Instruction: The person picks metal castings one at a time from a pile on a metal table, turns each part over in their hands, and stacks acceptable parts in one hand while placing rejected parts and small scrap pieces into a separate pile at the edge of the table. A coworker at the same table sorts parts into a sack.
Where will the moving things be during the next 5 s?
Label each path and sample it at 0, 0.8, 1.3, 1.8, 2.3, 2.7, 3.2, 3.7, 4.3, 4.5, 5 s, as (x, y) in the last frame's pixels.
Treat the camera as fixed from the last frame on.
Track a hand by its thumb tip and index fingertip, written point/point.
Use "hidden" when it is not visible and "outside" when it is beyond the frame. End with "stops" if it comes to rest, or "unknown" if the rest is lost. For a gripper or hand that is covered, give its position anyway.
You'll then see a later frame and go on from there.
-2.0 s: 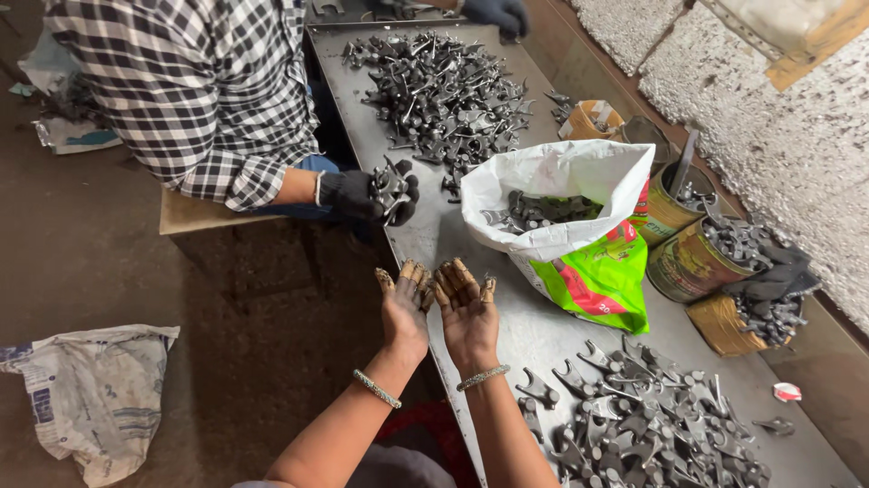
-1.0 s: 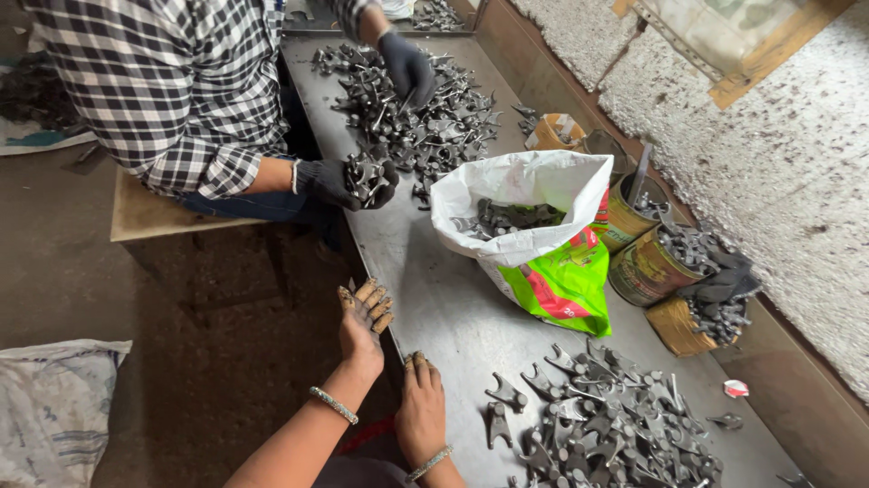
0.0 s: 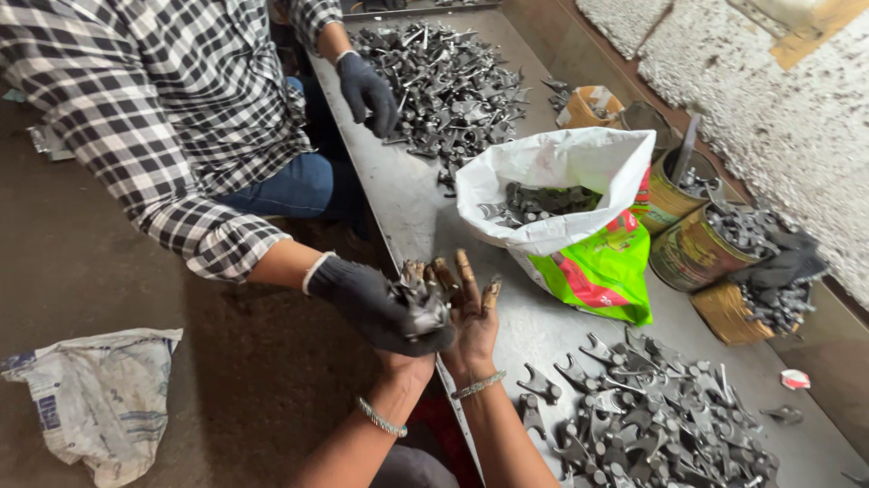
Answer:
large bunch of metal castings: (424, 306) (595, 374) outside outside outside outside hidden hidden hidden hidden hidden
small bunch of metal castings: hidden hidden hidden hidden hidden hidden hidden (430, 326) (430, 326) (447, 343) (483, 379)
left hand: (424, 309)/(418, 287) (465, 329)/(520, 313) (646, 464)/(675, 431) outside outside outside outside outside outside outside outside
right hand: (501, 277)/(456, 249) (581, 337)/(553, 308) (707, 467)/(679, 425) outside outside outside outside outside (540, 332)/(494, 318) (507, 303)/(468, 288) (518, 349)/(486, 338)

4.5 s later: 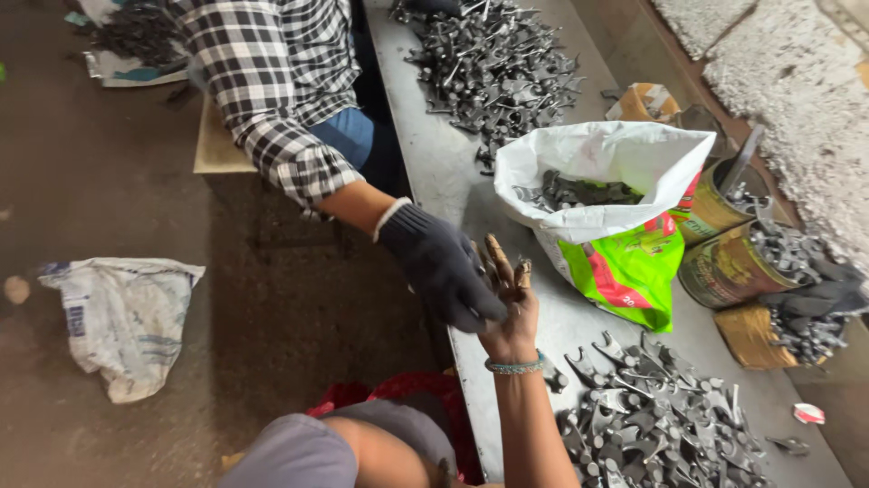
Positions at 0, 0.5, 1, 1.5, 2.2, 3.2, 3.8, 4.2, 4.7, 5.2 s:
small bunch of metal castings: (459, 293) (488, 340) outside outside outside hidden hidden hidden hidden hidden
green and white sack: (604, 217) (604, 217) (604, 217) (604, 217) (604, 217) (604, 217) (612, 226) (586, 260) (717, 353) (717, 353)
left hand: outside outside outside outside outside (620, 429)/(631, 376) (631, 337)/(626, 269) (649, 317)/(623, 259) outside outside
right hand: (527, 267)/(489, 247) (528, 320)/(498, 303) outside outside outside outside outside outside outside outside

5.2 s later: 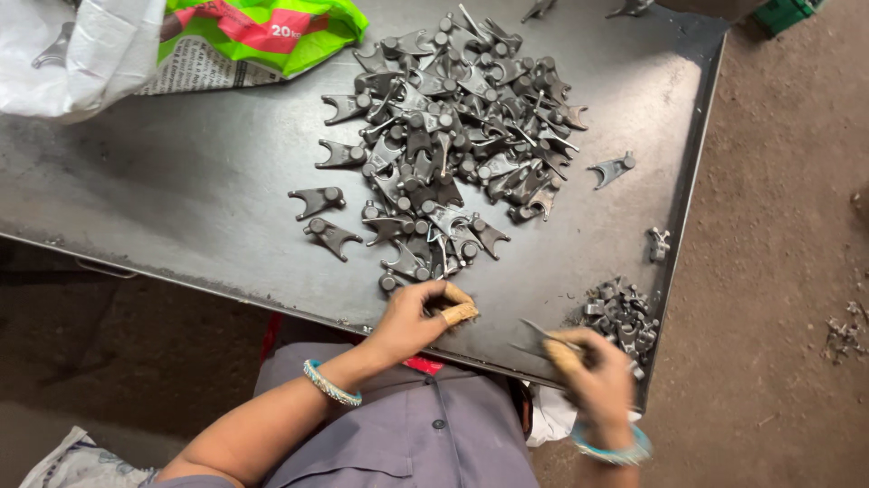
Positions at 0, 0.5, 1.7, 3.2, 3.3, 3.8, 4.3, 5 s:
forked metal casting: (546, 343) (606, 436) hidden hidden hidden hidden hidden hidden
forked metal casting: hidden hidden hidden (534, 279) (523, 295) (488, 314) (478, 300) (475, 303)
left hand: (465, 311)/(464, 303) (469, 230)/(467, 217) (467, 223)/(459, 200) (427, 249)/(426, 204) (431, 241)/(430, 198) (429, 252)/(425, 203) (438, 298)/(445, 269) (448, 301)/(455, 290)
right hand: (552, 349)/(552, 343) (641, 436)/(660, 444) (713, 416)/(730, 415) (534, 289)/(556, 266) (545, 300)/(567, 277) (499, 335)/(517, 303) (499, 309)/(496, 301) (502, 305)/(491, 302)

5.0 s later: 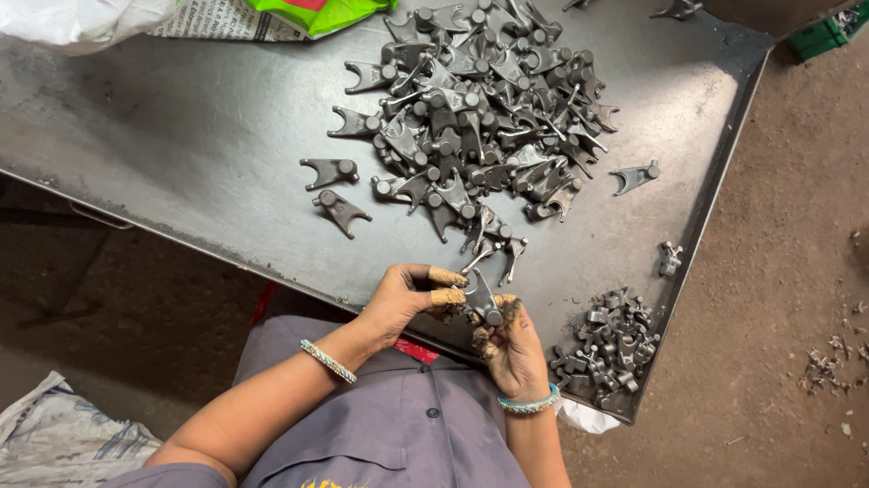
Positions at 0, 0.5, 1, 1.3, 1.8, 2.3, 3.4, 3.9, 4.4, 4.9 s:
forked metal casting: (482, 300) (641, 457) hidden hidden hidden hidden hidden hidden hidden hidden
forked metal casting: (478, 253) (479, 251) (477, 295) (465, 295) (477, 272) (517, 302) hidden hidden hidden hidden
forked metal casting: hidden hidden (475, 227) (475, 227) (475, 227) (475, 227) (464, 268) (468, 275) (465, 263) (405, 261)
left hand: (456, 294)/(463, 283) (473, 279)/(469, 267) (449, 279)/(453, 279) (438, 270)/(449, 273) (445, 252)/(453, 257) (463, 271)/(458, 256) (431, 251)/(440, 250) (439, 251)/(449, 255) (432, 230)/(448, 245) (406, 217)/(433, 233)
right hand: (509, 305)/(498, 300) (653, 453)/(665, 468) (529, 348)/(554, 313) (487, 308)/(493, 283) (519, 283)/(498, 269) (544, 314)/(539, 297) (481, 284)/(498, 251) (493, 287)/(499, 263) (486, 284)/(486, 263) (482, 251)/(511, 213)

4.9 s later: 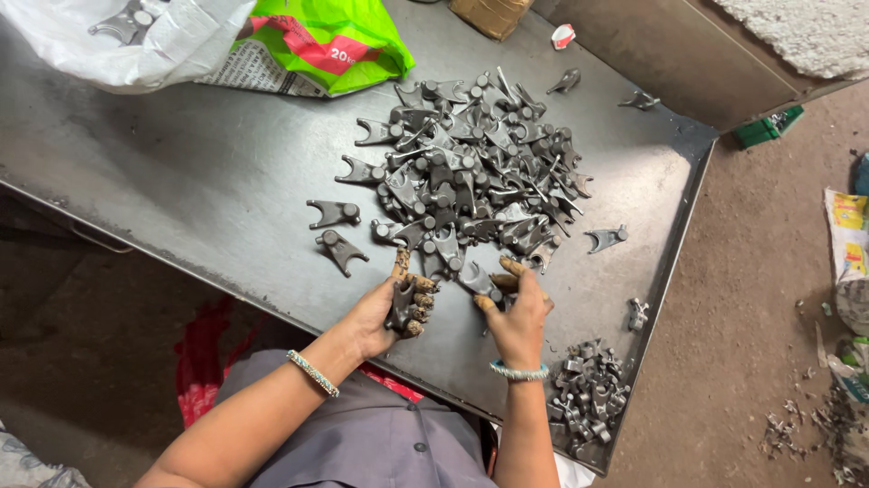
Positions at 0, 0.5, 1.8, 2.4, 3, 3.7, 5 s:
forked metal casting: (401, 305) (404, 309) (404, 312) (418, 318) (420, 321) (408, 320) (385, 315)
shiny forked metal casting: (479, 282) (536, 316) (408, 326) (422, 334) (422, 339) (410, 336) (389, 333)
forked metal casting: (504, 306) (504, 306) (501, 309) (511, 315) (444, 316) (432, 313) (413, 308)
dark forked metal casting: hidden hidden hidden (524, 262) (524, 261) (486, 338) (689, 451)
left hand: (407, 264)/(431, 280) (412, 278)/(437, 291) (415, 278)/(439, 298) (433, 287)/(462, 301) (431, 281)/(458, 299) (417, 275)/(448, 298) (392, 280)/(423, 298)
right hand: (475, 299)/(504, 266) (546, 331)/(544, 315) (491, 328)/(519, 305) (532, 330)/(524, 325) (508, 285)/(525, 268) (485, 341)/(513, 308) (678, 432)/(701, 437)

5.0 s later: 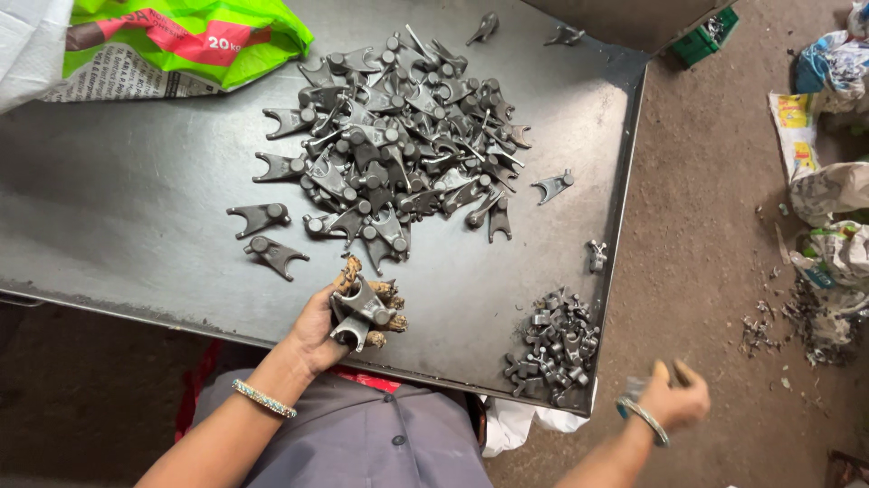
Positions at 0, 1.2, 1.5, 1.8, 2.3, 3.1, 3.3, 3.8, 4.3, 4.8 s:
forked metal casting: (348, 312) (360, 326) (354, 334) (347, 333) (353, 331) (358, 329) (356, 328) (345, 324) stops
shiny forked metal casting: (353, 329) (364, 344) (358, 354) (352, 353) (358, 351) (361, 348) (360, 346) (349, 343) stops
forked metal casting: (365, 302) (376, 317) (373, 329) (366, 328) (369, 325) (373, 321) (372, 322) (358, 319) stops
forked metal casting: (498, 218) (470, 280) (550, 316) (630, 446) hidden hidden hidden hidden hidden hidden
forked metal casting: (485, 209) (485, 209) (485, 209) (485, 209) (485, 209) (503, 226) (503, 223) (508, 228) (516, 261) hidden
left hand: (346, 275)/(383, 286) (360, 279)/(399, 298) (360, 289)/(394, 307) (353, 293)/(383, 311) (359, 284)/(394, 305) (362, 283)/(401, 307) (361, 282)/(399, 308) (346, 280)/(379, 298) (345, 282)/(381, 304) (351, 287)/(385, 310)
right hand: (659, 361)/(680, 361) (475, 294)/(493, 265) (540, 326)/(554, 310) (629, 450)/(634, 449) (517, 274)/(536, 251) (515, 245)/(519, 223) (528, 238)/(513, 217) (532, 242)/(508, 226) (495, 285)/(532, 260) (602, 431)/(619, 440)

